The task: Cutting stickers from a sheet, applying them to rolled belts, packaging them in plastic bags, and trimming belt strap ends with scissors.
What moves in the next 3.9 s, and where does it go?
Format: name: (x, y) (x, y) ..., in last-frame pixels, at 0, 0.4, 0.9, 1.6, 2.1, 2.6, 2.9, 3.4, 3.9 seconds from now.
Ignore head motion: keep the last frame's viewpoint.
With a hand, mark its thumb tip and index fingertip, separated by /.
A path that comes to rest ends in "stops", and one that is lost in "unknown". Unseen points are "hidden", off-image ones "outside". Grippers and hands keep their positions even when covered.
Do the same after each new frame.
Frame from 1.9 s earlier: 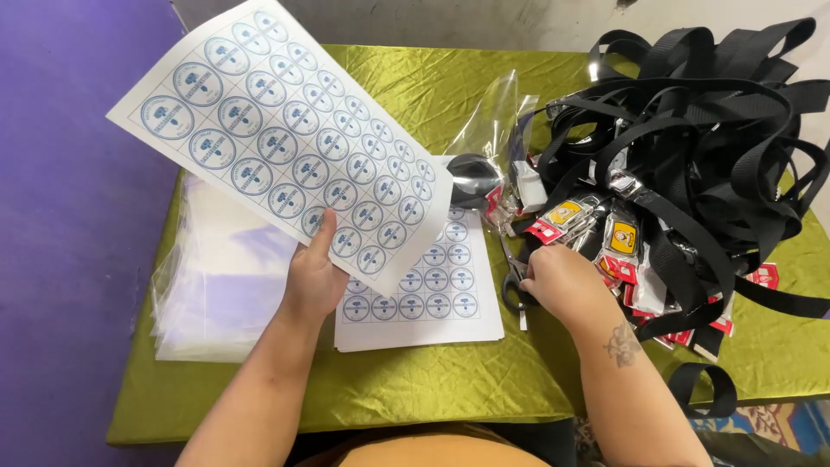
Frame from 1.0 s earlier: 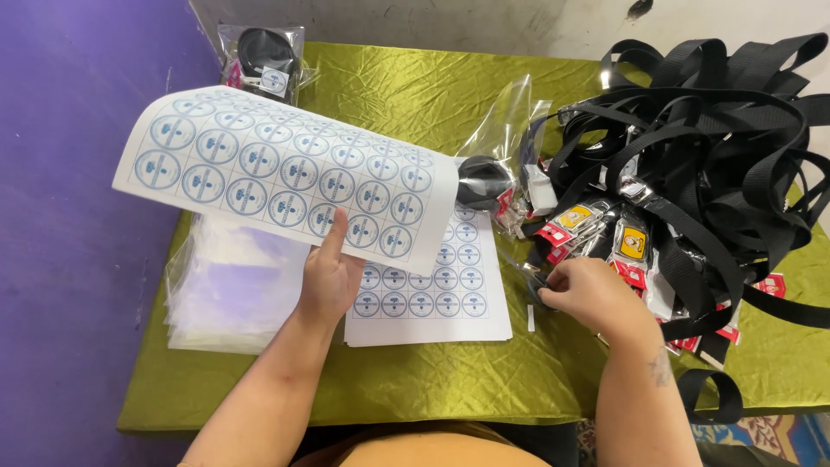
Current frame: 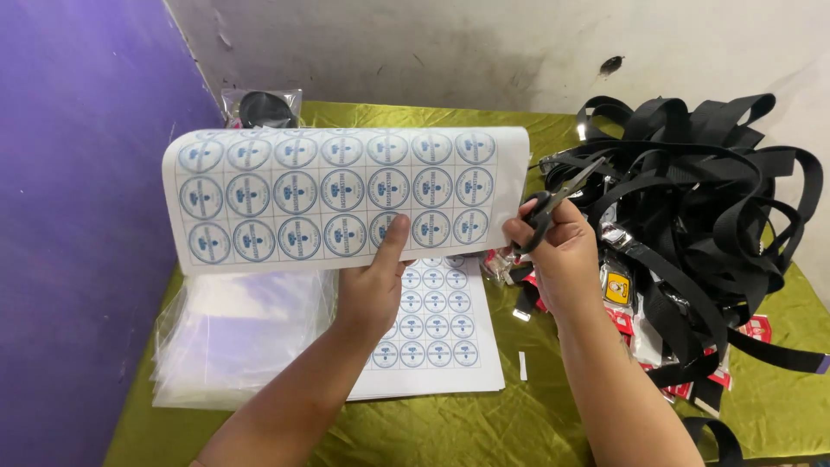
white sheet of round blue stickers: (344, 175) (254, 176) (286, 194) (291, 202) (290, 202) (283, 205) (284, 205) (283, 205) (277, 204)
black-handled scissors: (547, 211) (450, 314) (455, 299) (456, 299) (457, 300) (454, 299) (453, 297) stops
left hand: (393, 233)/(369, 194) (366, 228)/(357, 199) (383, 239)/(394, 253) (392, 249)/(385, 220) (392, 249)/(379, 216) (397, 255)/(398, 257) (393, 253)/(383, 229) (390, 249)/(390, 240) (388, 248)/(390, 246)
right hand: (507, 220)/(525, 210) (447, 352)/(421, 311) (450, 325)/(421, 299) (453, 330)/(427, 301) (456, 330)/(430, 306) (449, 326)/(434, 314) (440, 321)/(436, 316) (438, 323)/(441, 319) (432, 318)/(443, 319)

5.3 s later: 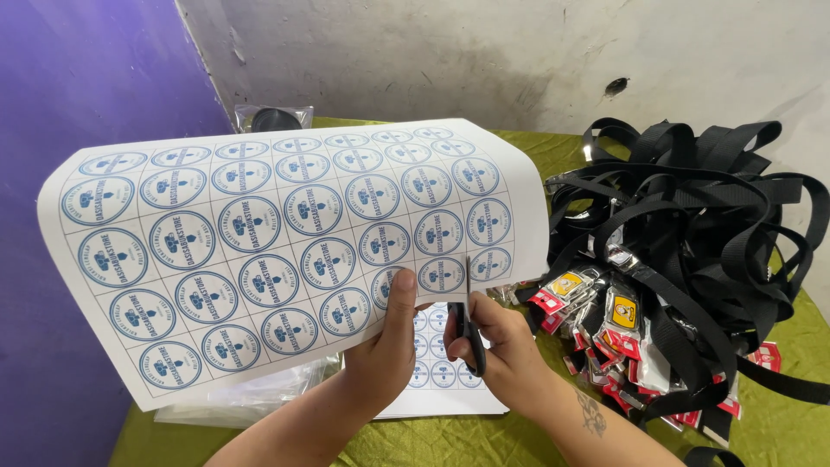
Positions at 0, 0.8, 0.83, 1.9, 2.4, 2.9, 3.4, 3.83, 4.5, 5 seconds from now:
white sheet of round blue stickers: (303, 226) (307, 227) (307, 227) (274, 222) (317, 170) (436, 190) (384, 177) (415, 201) stops
black-handled scissors: (468, 318) (471, 319) (471, 319) (453, 331) (575, 244) (591, 267) (435, 357) (440, 351) stops
left hand: (414, 286)/(392, 249) (414, 287)/(391, 242) (414, 287)/(389, 242) (386, 268)/(375, 329) (363, 252)/(358, 202) (424, 268)/(419, 226) (352, 228)/(348, 197) (380, 240)/(385, 200) (390, 246)/(394, 213) (383, 247)/(386, 211)
right hand: (450, 342)/(454, 339) (447, 333)/(458, 337) (448, 333)/(458, 337) (439, 355)/(442, 352) (545, 253)/(530, 238) (528, 251)/(550, 244) (424, 396)/(415, 373) (440, 393)/(408, 360) (434, 382)/(414, 359) (425, 377)/(428, 371)

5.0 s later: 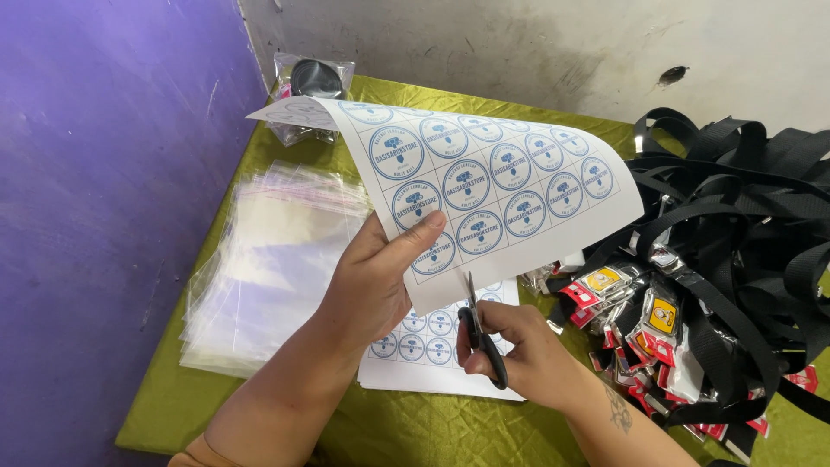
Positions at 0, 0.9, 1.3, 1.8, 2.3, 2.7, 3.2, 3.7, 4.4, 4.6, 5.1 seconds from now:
white sheet of round blue stickers: (473, 175) (484, 181) (482, 180) (485, 182) (489, 185) (493, 189) (498, 192) (500, 194) (510, 201) stops
black-handled scissors: (479, 331) (480, 329) (479, 325) (481, 324) (483, 324) (483, 321) (486, 321) (488, 323) (494, 331) stops
left hand: (435, 222)/(439, 184) (444, 230)/(450, 204) (441, 229)/(447, 198) (444, 234)/(451, 202) (448, 240)/(460, 219) (452, 239)/(469, 214) (457, 245)/(473, 219) (461, 248)/(472, 223) (469, 255)/(487, 231) (468, 257)/(487, 230) (471, 260)/(492, 236)
right hand: (468, 361)/(464, 355) (463, 360)/(470, 352) (461, 357)/(473, 352) (460, 359)/(473, 350) (465, 357)/(477, 349) (462, 356)/(477, 348) (467, 356)/(478, 349) (472, 356)/(480, 348) stops

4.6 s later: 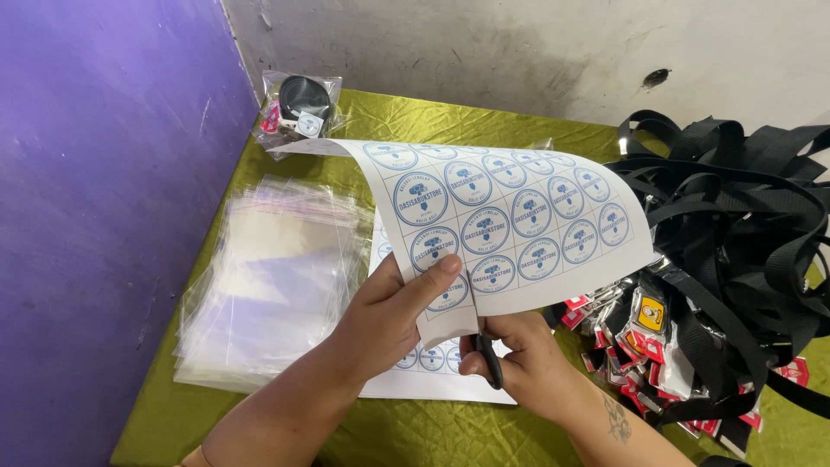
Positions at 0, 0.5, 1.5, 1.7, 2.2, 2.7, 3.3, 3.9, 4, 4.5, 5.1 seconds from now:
white sheet of round blue stickers: (492, 210) (493, 212) (475, 202) (469, 195) (491, 212) (490, 214) (431, 170) (450, 222) (450, 241) (437, 290) (446, 301)
black-handled scissors: (482, 336) (484, 336) (484, 342) (485, 342) (486, 341) (486, 341) (523, 300) (624, 255) (592, 273) (529, 330) (580, 242)
small paper piece with one round blue sticker: hidden hidden hidden hidden hidden hidden hidden hidden hidden (362, 313) (504, 257)
left hand: (451, 263)/(469, 237) (454, 266)/(474, 243) (458, 267)/(486, 230) (457, 270)/(487, 226) (455, 269)/(483, 232) (456, 269)/(482, 238) (395, 222)/(394, 179) (418, 269)/(421, 256) (408, 294)/(402, 268) (353, 281)/(326, 228) (484, 250)/(487, 191)
right hand: (464, 365)/(471, 360) (464, 363)/(471, 359) (466, 373)/(470, 372) (471, 374)/(465, 368) (467, 373)/(470, 368) (461, 367)/(472, 368) (499, 333)/(504, 322) (571, 265)/(587, 258) (547, 284)/(566, 272) (506, 341)/(518, 328) (525, 263)/(544, 244)

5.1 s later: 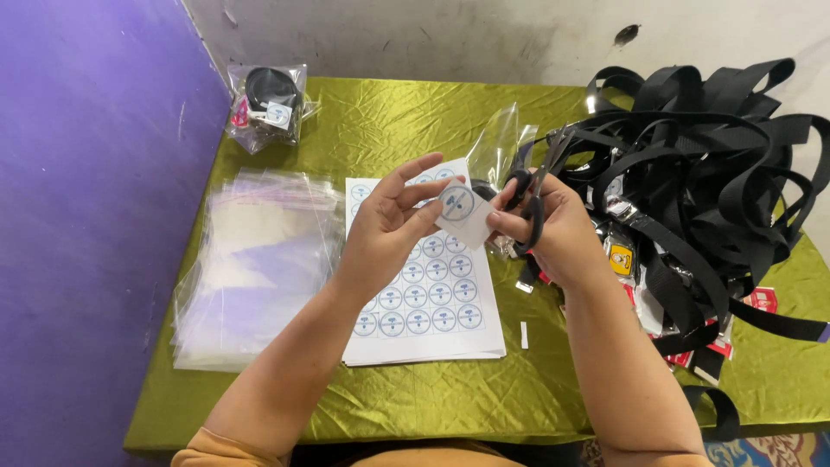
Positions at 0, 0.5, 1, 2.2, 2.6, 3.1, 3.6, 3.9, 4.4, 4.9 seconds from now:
black-handled scissors: (534, 192) (550, 193) (497, 207) (448, 254) (448, 251) stops
small paper piece with one round blue sticker: (463, 213) (475, 215) (420, 165) (419, 170) stops
left hand: (440, 207)/(437, 150) (454, 215)/(457, 204) (428, 189)/(434, 181) (424, 193)/(402, 216) (426, 192)/(420, 200) (425, 195)/(424, 194) (424, 194)/(423, 193) (422, 195)/(419, 195) (422, 193)/(403, 212) (426, 198)/(425, 192)
right hand: (485, 217)/(503, 198) (499, 217)/(517, 194) (462, 236)/(458, 209) (441, 284)/(425, 266) (441, 281)/(426, 271) (440, 279)/(428, 270) (434, 278)/(435, 276) (436, 276)/(438, 277) stops

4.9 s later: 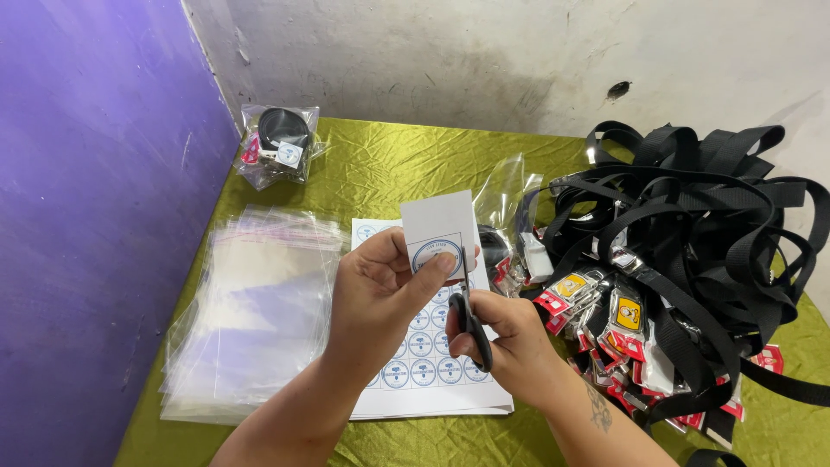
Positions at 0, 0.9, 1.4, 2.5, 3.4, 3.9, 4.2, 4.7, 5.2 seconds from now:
black-handled scissors: (467, 309) (471, 308) (474, 308) (460, 310) (462, 326) (469, 322) (470, 321) (479, 309) (474, 307)
small paper piece with one round blue sticker: (440, 235) (445, 241) (451, 243) (411, 214) (428, 239) (443, 242) (439, 240) (460, 246) (448, 237)
left hand: (448, 262)/(446, 255) (453, 265)/(454, 259) (456, 270)/(462, 254) (408, 231)/(400, 218) (427, 250)/(421, 261) (444, 263)/(433, 268) (442, 259)/(440, 260) (460, 265)/(456, 286) (444, 255)/(437, 260)
right hand: (446, 337)/(457, 340) (457, 338)/(460, 337) (463, 341)/(461, 339) (444, 344)/(452, 346) (470, 364)/(451, 365) (477, 358)/(454, 363) (479, 358)/(454, 359) (482, 347)/(460, 348) (470, 342)/(454, 341)

